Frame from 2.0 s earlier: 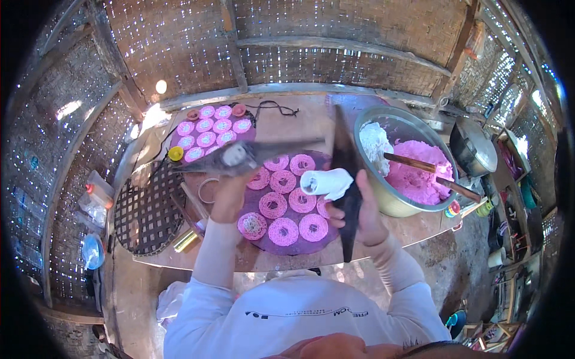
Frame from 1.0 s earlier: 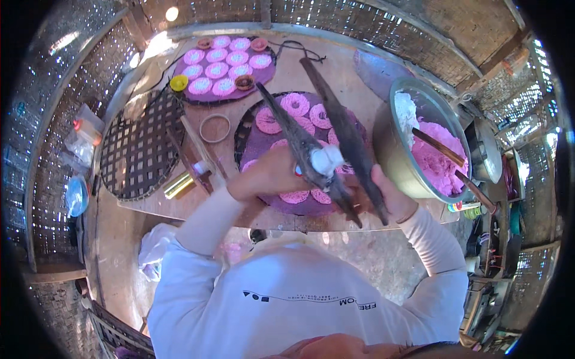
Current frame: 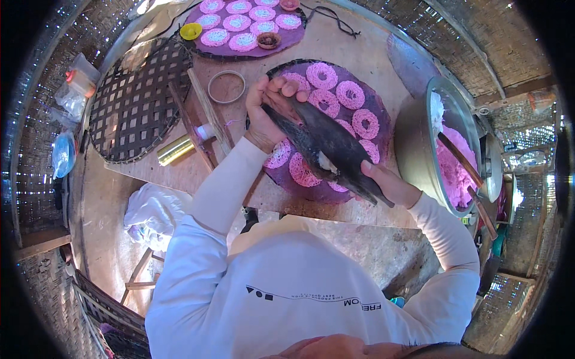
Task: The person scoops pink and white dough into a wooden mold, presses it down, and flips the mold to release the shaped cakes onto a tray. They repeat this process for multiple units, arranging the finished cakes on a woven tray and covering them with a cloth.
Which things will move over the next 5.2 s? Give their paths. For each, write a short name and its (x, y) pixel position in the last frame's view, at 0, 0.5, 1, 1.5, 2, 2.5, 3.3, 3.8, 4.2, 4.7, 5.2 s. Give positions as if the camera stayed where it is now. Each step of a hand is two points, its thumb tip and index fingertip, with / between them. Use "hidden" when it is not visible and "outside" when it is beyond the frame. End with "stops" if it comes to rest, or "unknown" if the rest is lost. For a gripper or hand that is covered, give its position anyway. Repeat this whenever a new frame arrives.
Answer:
wooden press half with dough barrel and red nozzle: (319, 160) (337, 156) (358, 173) (367, 139) (356, 137) (323, 122) (315, 85) (301, 76) (300, 66) (376, 48) (383, 56)
wooden press half with white plunger: (340, 149) (356, 141) (372, 160) (382, 123) (365, 120) (329, 102) (317, 60) (305, 61) (305, 50) (390, 48) (396, 55)
left hand: (261, 78)/(274, 90) (277, 53)/(296, 68) (321, 85)/(328, 100) (323, 37)/(334, 53) (307, 54)/(316, 65) (263, 38)/(282, 39) (239, 6)/(259, 9) (242, 19)/(253, 24) (236, 2)/(264, 2) (310, 195)/(308, 187) (287, 193)/(273, 185)
right hand: (363, 161)/(345, 182) (381, 161)/(362, 169) (391, 174)/(375, 196) (405, 137)/(381, 158) (387, 128)/(377, 156) (359, 111)/(349, 141) (351, 74)/(343, 102) (331, 66)/(333, 91) (333, 62)/(332, 83) (397, 65)/(378, 71) (402, 69)/(377, 76)

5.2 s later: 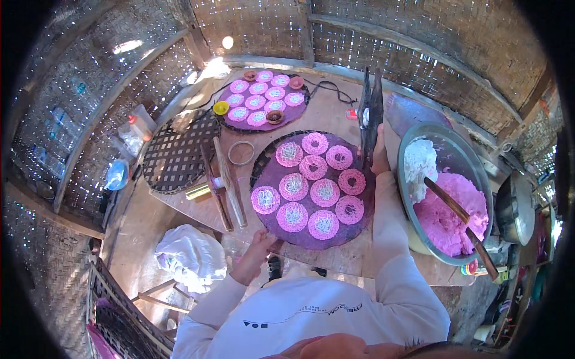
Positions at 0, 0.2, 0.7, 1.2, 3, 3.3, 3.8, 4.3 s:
wooden press half with dough barrel and red nozzle: (364, 117) (366, 124) (353, 155) hidden (364, 115) (361, 118) (396, 193) (327, 208)
wooden press half with white plunger: (376, 113) (378, 116) (363, 152) (346, 181) (375, 109) (372, 112) (410, 194) (347, 197)
round purple mesh mat with pink dough rings: (310, 187) (309, 187) (314, 189) (314, 189) (310, 185) (311, 189) (322, 197) (329, 203)
large basin of pink and white dough: (444, 194) (444, 194) (444, 194) (441, 192) (449, 172) stops
left hand: (275, 236)/(270, 232) (262, 218)/(263, 223) (276, 193)/(275, 180) (381, 241)/(388, 229) (252, 200)/(242, 196) (256, 202)/(248, 198) (280, 150)/(281, 147) (272, 97)/(319, 92)
right hand: (383, 125)/(362, 137) (382, 136)/(362, 146) (375, 183)/(368, 176) (369, 202)/(363, 201) (378, 126)/(365, 138) (377, 129)/(362, 140) (399, 218)/(380, 219) (365, 224)/(346, 228)

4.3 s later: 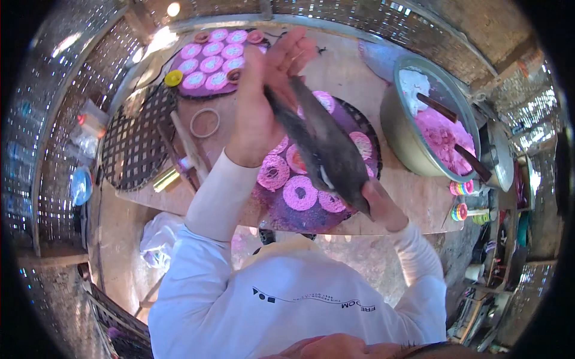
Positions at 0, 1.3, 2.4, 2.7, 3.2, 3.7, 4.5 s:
wooden press half with dough barrel and red nozzle: (318, 171) (264, 162) (299, 175) (270, 178) (287, 182) (251, 141) (234, 145)
wooden press half with white plunger: (339, 154) (272, 148) (306, 159) (317, 183) (437, 190) (340, 83) (268, 91)
wooden spatula for white dough: (437, 107) (437, 107) (437, 107) (437, 107) (437, 107) (437, 107) (436, 90)
left hand: (239, 47)/(297, 37) (188, 119)/(203, 137) (264, 164)/(286, 140) (307, 172)/(307, 147) (297, 210)/(300, 183) (336, 122)/(319, 83) (246, 106)/(218, 92)
right hand: (366, 183)/(341, 189) (302, 151)/(316, 158) (331, 169)/(336, 179) (343, 111)/(355, 92) (422, 173)/(445, 155) (411, 85)/(398, 84) (441, 94)/(438, 96)

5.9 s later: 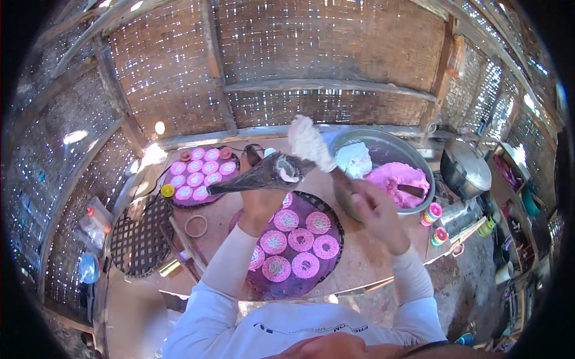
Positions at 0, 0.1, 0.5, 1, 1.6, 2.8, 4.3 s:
wooden press half with dough barrel and red nozzle: (280, 171) (264, 169) (270, 186) (245, 186) (239, 181) (176, 206) (292, 274)
wooden press half with white plunger: (254, 159) (240, 154) (248, 163) (220, 169) (220, 172) (227, 193) (308, 252)
wooden spatula for white dough: (331, 169) (317, 190) (304, 192) (307, 203) (310, 185) (359, 169) (356, 175)
left hand: (290, 174)/(275, 158) (282, 173)/(269, 158) (273, 188)/(267, 171) (251, 174)/(236, 168) (241, 172)/(233, 159) (199, 195)/(188, 177) (307, 285)/(301, 266)
right hand: (355, 197)/(353, 183) (339, 212)/(338, 198) (331, 206)/(319, 191) (342, 218)/(335, 202) (336, 209)/(334, 196) (358, 167)/(359, 168) (306, 273)/(310, 230)

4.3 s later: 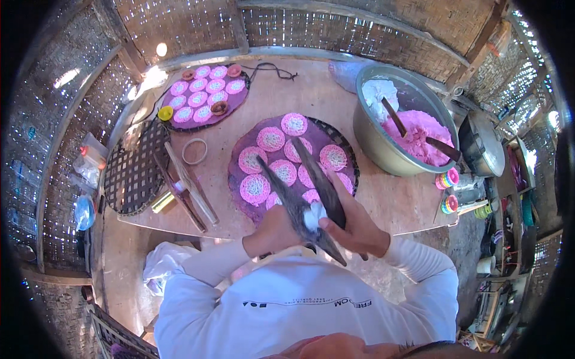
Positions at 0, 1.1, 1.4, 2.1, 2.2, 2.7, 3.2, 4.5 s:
wooden press half with dough barrel and red nozzle: (302, 215) (316, 192) (316, 196) (376, 159) (379, 160) (370, 166) (335, 168) (292, 165)
wooden press half with white plunger: (329, 196) (343, 186) (341, 190) (404, 158) (404, 160) (389, 163) (365, 167) (317, 161)
left hand: (317, 232)/(313, 207) (272, 138)/(286, 147) (269, 142)/(282, 151) (340, 213)/(337, 201) (341, 220)/(339, 209) (326, 230)/(330, 222) (247, 212)/(254, 196) (242, 125)/(249, 133)
right hand: (323, 221)/(333, 168) (358, 187)/(351, 211) (353, 187)/(351, 215) (419, 187)/(384, 184) (420, 187)/(387, 185) (408, 187)/(378, 186) (381, 182)/(353, 190) (327, 159)/(333, 177)

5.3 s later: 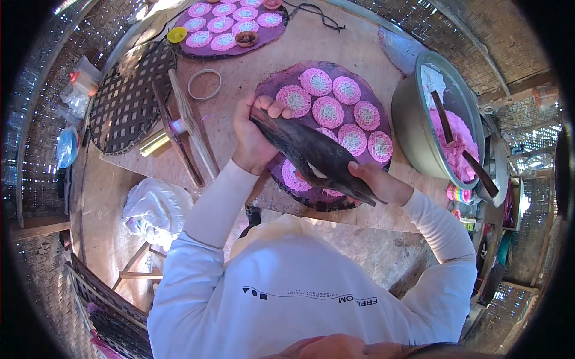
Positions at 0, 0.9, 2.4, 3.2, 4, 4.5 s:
wooden press half with dough barrel and red nozzle: (312, 171) (415, 212) (422, 199) stops
wooden press half with white plunger: (323, 154) (406, 220) (416, 214) stops
stack of small multicolored cups: (453, 218) (453, 218) (450, 216) (378, 177) (322, 70) (297, 69)
left hand: (252, 91)/(259, 108) (246, 164)/(239, 146) (231, 147)/(225, 130) (289, 173)/(286, 164) (250, 158)/(243, 139) (253, 155)/(247, 135)
right hand: (348, 163)/(345, 188) (397, 241)/(418, 234) (445, 215)/(444, 215) (387, 168)/(383, 162) (332, 65)/(327, 59) (304, 65)/(299, 61)

